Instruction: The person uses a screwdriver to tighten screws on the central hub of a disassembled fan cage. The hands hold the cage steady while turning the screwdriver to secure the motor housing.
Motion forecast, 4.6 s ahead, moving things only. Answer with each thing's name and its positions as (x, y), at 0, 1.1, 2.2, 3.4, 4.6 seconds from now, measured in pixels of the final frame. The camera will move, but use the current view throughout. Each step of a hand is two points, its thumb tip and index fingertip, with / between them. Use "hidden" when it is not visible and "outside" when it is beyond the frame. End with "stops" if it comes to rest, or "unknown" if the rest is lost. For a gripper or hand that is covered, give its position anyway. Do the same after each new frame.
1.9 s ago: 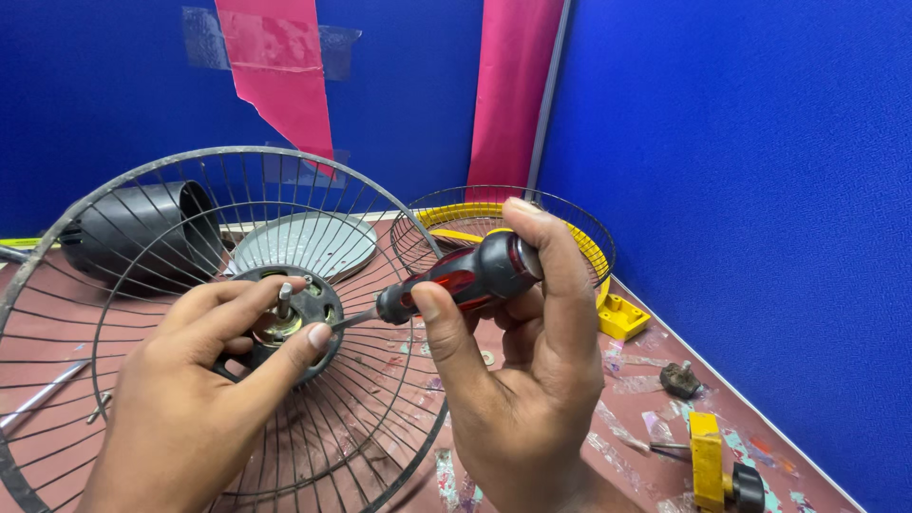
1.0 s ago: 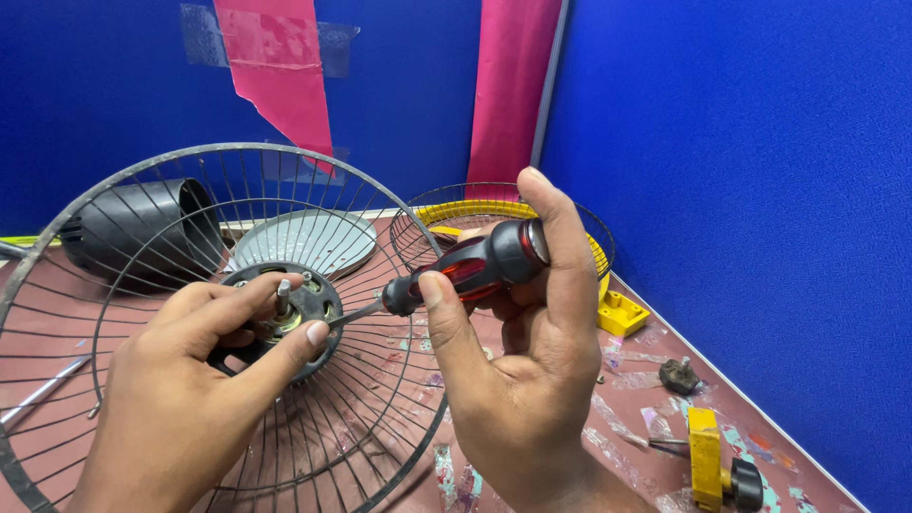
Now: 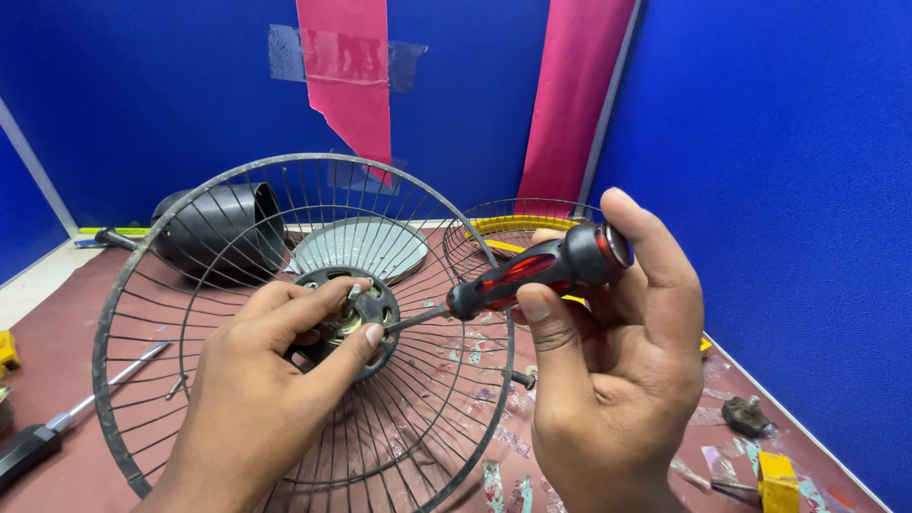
red and black screwdriver: (522, 275) (515, 290) (508, 287) (523, 282) (520, 279)
left hand: (368, 334)/(350, 288) (360, 333)/(349, 281) (350, 339)/(349, 277) stops
right hand: (529, 287)/(619, 197) (501, 300)/(610, 202) (494, 300)/(586, 212) (525, 305)/(612, 209) (531, 289)/(600, 198)

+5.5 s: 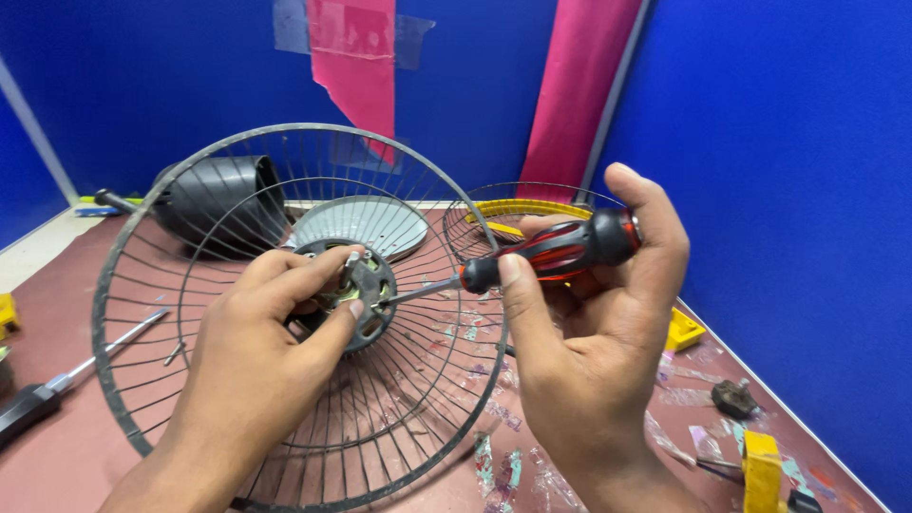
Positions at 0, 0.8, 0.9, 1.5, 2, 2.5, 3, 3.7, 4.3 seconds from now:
red and black screwdriver: (533, 259) (534, 255) (529, 260) (535, 251) (523, 253) (520, 238) (519, 251) (510, 248) (509, 241)
wire fan cage with motor hub: (335, 294) (338, 291) (336, 296) (337, 289) (330, 295) (320, 299) (318, 303) stops
right hand: (506, 262)/(618, 164) (511, 267)/(608, 179) (510, 269)/(604, 181) (512, 274)/(649, 169) (540, 254)/(642, 162) (523, 252)/(623, 180) (515, 255)/(640, 167) (511, 260)/(620, 169) (531, 252)/(626, 155)

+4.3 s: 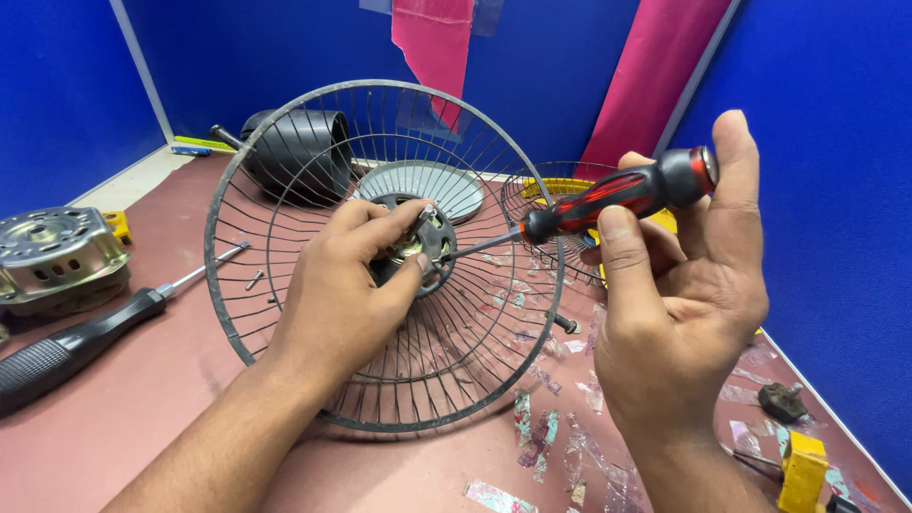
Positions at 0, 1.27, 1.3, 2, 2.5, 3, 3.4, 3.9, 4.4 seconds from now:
red and black screwdriver: (593, 201) (610, 219) (610, 219) (606, 227) (603, 212) (599, 214) (599, 221) (614, 238) (631, 240)
left hand: (417, 256)/(423, 201) (419, 256)/(427, 205) (419, 256)/(427, 206) (418, 256)/(426, 200) (412, 257)/(411, 239) (426, 293)/(431, 230) (427, 279)/(435, 253) stops
right hand: (615, 213)/(735, 121) (628, 232)/(712, 150) (630, 236)/(709, 157) (616, 196)/(702, 127) (616, 220)/(720, 136) (624, 219)/(724, 137) (612, 214)/(714, 135) (607, 263)/(744, 159) (625, 258)/(738, 186)

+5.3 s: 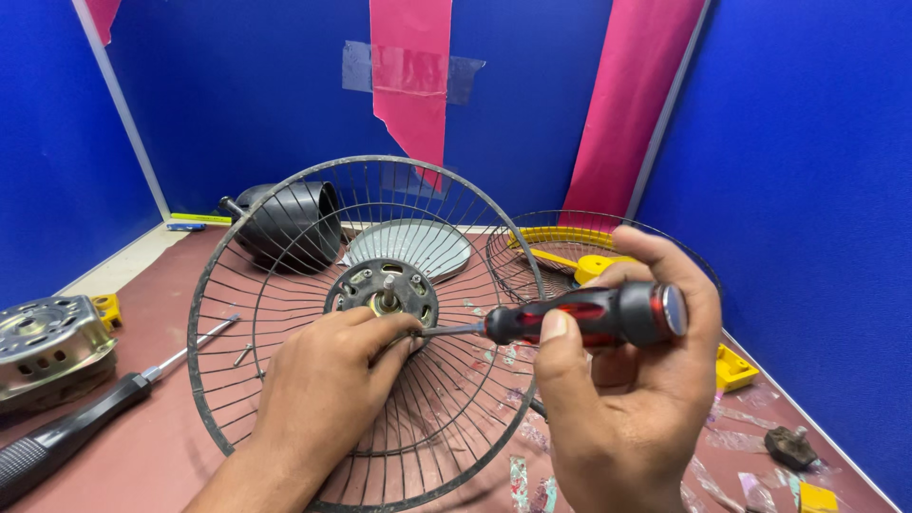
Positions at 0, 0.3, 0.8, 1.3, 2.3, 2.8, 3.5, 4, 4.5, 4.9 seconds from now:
red and black screwdriver: (564, 318) (565, 323) (553, 332) (558, 327) (568, 317) (572, 322) (587, 318) (574, 331) (577, 328) (572, 337)
left hand: (410, 345)/(413, 318) (408, 346)/(421, 313) (407, 345)/(418, 316) (413, 347)/(419, 320) (416, 334)/(411, 317) (416, 335)/(408, 323) (411, 337)/(385, 349) (425, 351)/(395, 346) (406, 346)/(395, 329) (413, 347)/(404, 314)
right hand: (556, 332)/(635, 249) (541, 323)/(617, 279) (509, 343)/(607, 287) (504, 331)/(625, 263) (550, 338)/(656, 243) (542, 322)/(631, 270) (569, 309)/(638, 269) (550, 323)/(622, 278) (552, 322)/(620, 278) (542, 334)/(625, 283)

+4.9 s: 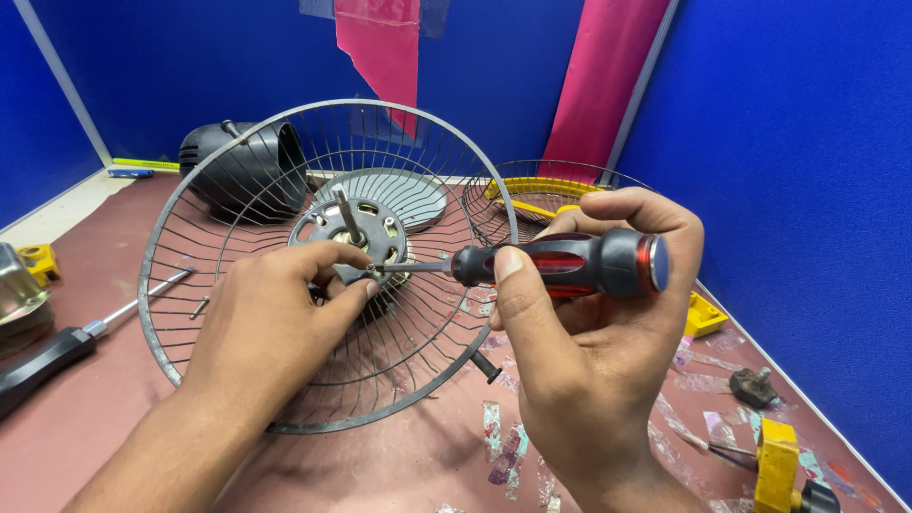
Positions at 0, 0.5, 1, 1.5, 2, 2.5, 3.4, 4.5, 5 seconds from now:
red and black screwdriver: (539, 265) (536, 268) (501, 261) (501, 258) (509, 262) (523, 258) (536, 270) (529, 250) (522, 257)
left hand: (374, 287)/(364, 253) (370, 276)/(369, 252) (365, 279)/(351, 266) (346, 261)/(336, 206) (346, 257)/(356, 220) (373, 268)/(364, 212) (372, 283)/(367, 213) (386, 279)/(366, 218) (380, 279)/(366, 214)
right hand: (506, 262)/(597, 204) (495, 268)/(589, 210) (452, 284)/(576, 177) (446, 283)/(564, 184) (485, 274)/(573, 187) (501, 252)/(575, 170) (507, 259)/(582, 230) (532, 264)/(614, 191) (489, 281)/(595, 192)

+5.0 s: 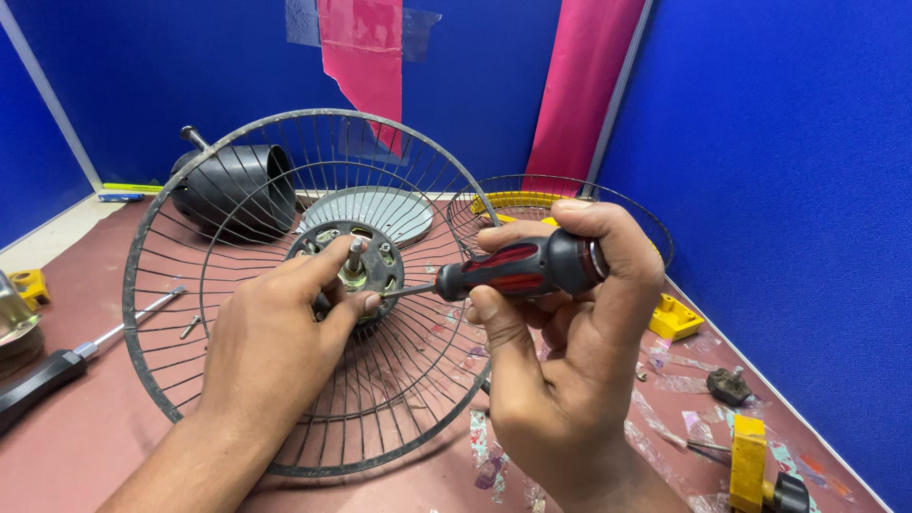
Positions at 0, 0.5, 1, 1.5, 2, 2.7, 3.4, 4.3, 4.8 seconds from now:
red and black screwdriver: (504, 272) (505, 284) (514, 260) (507, 270) (514, 280) (519, 275) (511, 266) (513, 284) (522, 267)
left hand: (373, 296)/(357, 234) (371, 297)/(357, 234) (371, 297)/(357, 232) (367, 296)/(354, 233) (367, 299)/(353, 234) (368, 303)/(355, 236) (365, 302)/(353, 235) (342, 284)/(355, 236) (345, 287)/(355, 245)
right hand: (475, 295)/(567, 212) (494, 301)/(579, 220) (507, 267)/(590, 192) (488, 285)/(569, 210) (471, 287)/(563, 229) (480, 274)/(580, 234) (477, 275)/(579, 200) (494, 284)/(573, 219) (494, 260)/(576, 244)

